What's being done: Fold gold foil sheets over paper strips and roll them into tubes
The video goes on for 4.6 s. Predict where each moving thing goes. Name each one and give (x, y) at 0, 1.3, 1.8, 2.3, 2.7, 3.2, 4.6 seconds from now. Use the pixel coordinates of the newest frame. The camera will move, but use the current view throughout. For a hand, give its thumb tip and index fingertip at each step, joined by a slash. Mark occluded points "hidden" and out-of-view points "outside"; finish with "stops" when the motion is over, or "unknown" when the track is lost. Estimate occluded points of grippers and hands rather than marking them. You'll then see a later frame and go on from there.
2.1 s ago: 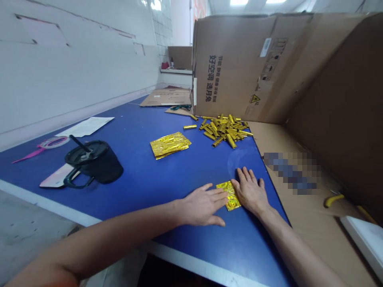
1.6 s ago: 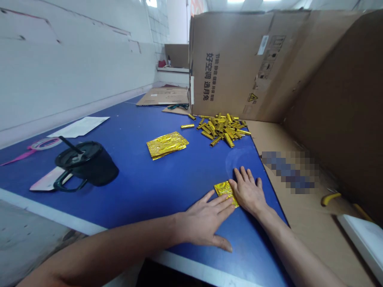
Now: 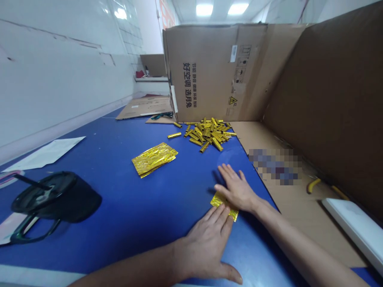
gold foil sheet: (224, 206) (228, 206) (227, 205) (227, 205) (223, 201) (214, 204) (217, 197)
left hand: (247, 286)/(236, 217) (246, 283)/(240, 217) (247, 284)/(241, 212) outside/(240, 216) (259, 274)/(239, 211) (261, 274)/(240, 209) (256, 271)/(241, 208)

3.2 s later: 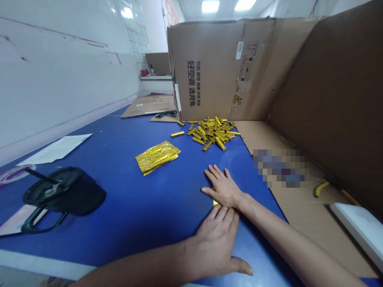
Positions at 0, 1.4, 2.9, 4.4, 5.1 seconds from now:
gold foil sheet: (215, 203) (219, 197) (227, 196) stops
left hand: (262, 277)/(242, 210) (257, 274)/(243, 209) (228, 210)/(234, 210) (220, 202)/(221, 202) (218, 202)/(222, 198)
right hand: (203, 189)/(205, 171) (221, 190)/(227, 198) (241, 205)/(240, 211) (236, 203)/(236, 207) (236, 202)/(241, 205)

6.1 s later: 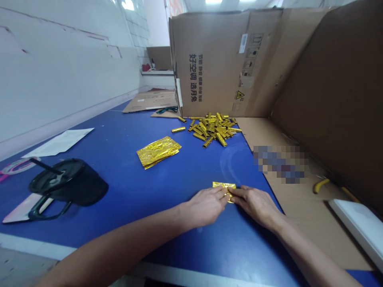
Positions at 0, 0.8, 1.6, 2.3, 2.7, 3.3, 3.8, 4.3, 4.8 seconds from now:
gold foil sheet: (225, 191) (225, 191) (224, 189) (229, 189) (226, 190) (226, 192) (228, 186) (227, 195) (228, 202)
left hand: (223, 206)/(231, 198) (233, 240)/(230, 196) (232, 220)/(232, 197) (224, 192)/(229, 193) (221, 187)/(222, 189) (223, 190)/(221, 189) (224, 187)/(225, 187) (228, 187)/(227, 195) (230, 195)/(228, 199)
right hand: (233, 197)/(228, 193) (239, 197)/(231, 196) (237, 200)/(232, 203) (235, 192)/(229, 195) (234, 185)/(234, 189) (233, 186)/(232, 190) (234, 179)/(231, 180) (234, 182)/(236, 190) (233, 187)/(234, 193)

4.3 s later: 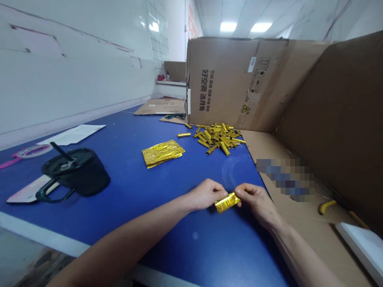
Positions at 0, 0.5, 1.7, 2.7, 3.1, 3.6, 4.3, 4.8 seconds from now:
gold foil sheet: (227, 203) (227, 210) (227, 215) (230, 206) (232, 203) (234, 201) (236, 196) (223, 192)
left hand: (229, 194)/(226, 204) (230, 202)/(227, 207) (228, 204)/(226, 209) (229, 199)/(227, 204) (230, 206)/(230, 205) (228, 208)/(237, 209) (231, 198)/(233, 208) (217, 191)/(215, 194)
right hand: (235, 190)/(236, 198) (234, 194)/(234, 202) (230, 196)/(231, 204) (234, 189)/(235, 197) (235, 185)/(236, 196) (239, 184)/(239, 195) (241, 184)/(240, 191) (231, 192)/(227, 194)

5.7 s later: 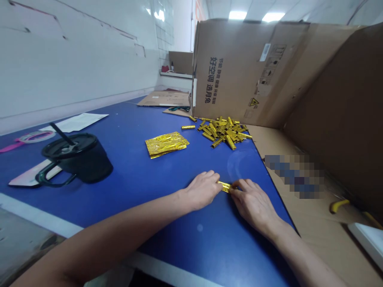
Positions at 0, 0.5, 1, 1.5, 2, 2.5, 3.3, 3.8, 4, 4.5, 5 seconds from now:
left hand: (218, 188)/(216, 191) (217, 198)/(222, 188) (219, 203)/(221, 186) (217, 206)/(219, 185) (215, 202)/(219, 180) (217, 210)/(223, 182) (220, 205)/(223, 181) (217, 196)/(222, 185) (217, 195)/(222, 186) (215, 186)/(215, 189) (218, 187)/(220, 191)
right hand: (234, 193)/(229, 194) (234, 201)/(226, 192) (222, 211)/(220, 193) (213, 225)/(215, 198) (211, 231)/(212, 196) (211, 235)/(211, 200) (222, 204)/(217, 193) (232, 193)/(225, 191) (230, 192)/(225, 192) (228, 194)/(222, 196) (230, 190)/(232, 202)

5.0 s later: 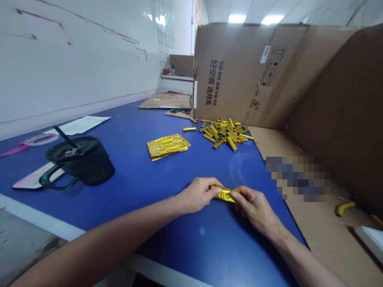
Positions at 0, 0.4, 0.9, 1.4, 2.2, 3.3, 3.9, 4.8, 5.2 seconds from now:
left hand: (220, 189)/(223, 193) (219, 189)/(220, 195) (217, 186)/(218, 195) (219, 188)/(220, 196) (222, 194)/(222, 200) (220, 192)/(219, 198) (215, 186)/(218, 192) (213, 193)/(215, 194) (214, 204)/(217, 195)
right hand: (232, 193)/(235, 205) (229, 195)/(232, 204) (227, 198)/(229, 199) (231, 193)/(235, 209) (225, 199)/(229, 205) (230, 193)/(236, 210) (234, 188)/(239, 205) (225, 201)/(220, 199) (227, 203)/(220, 196)

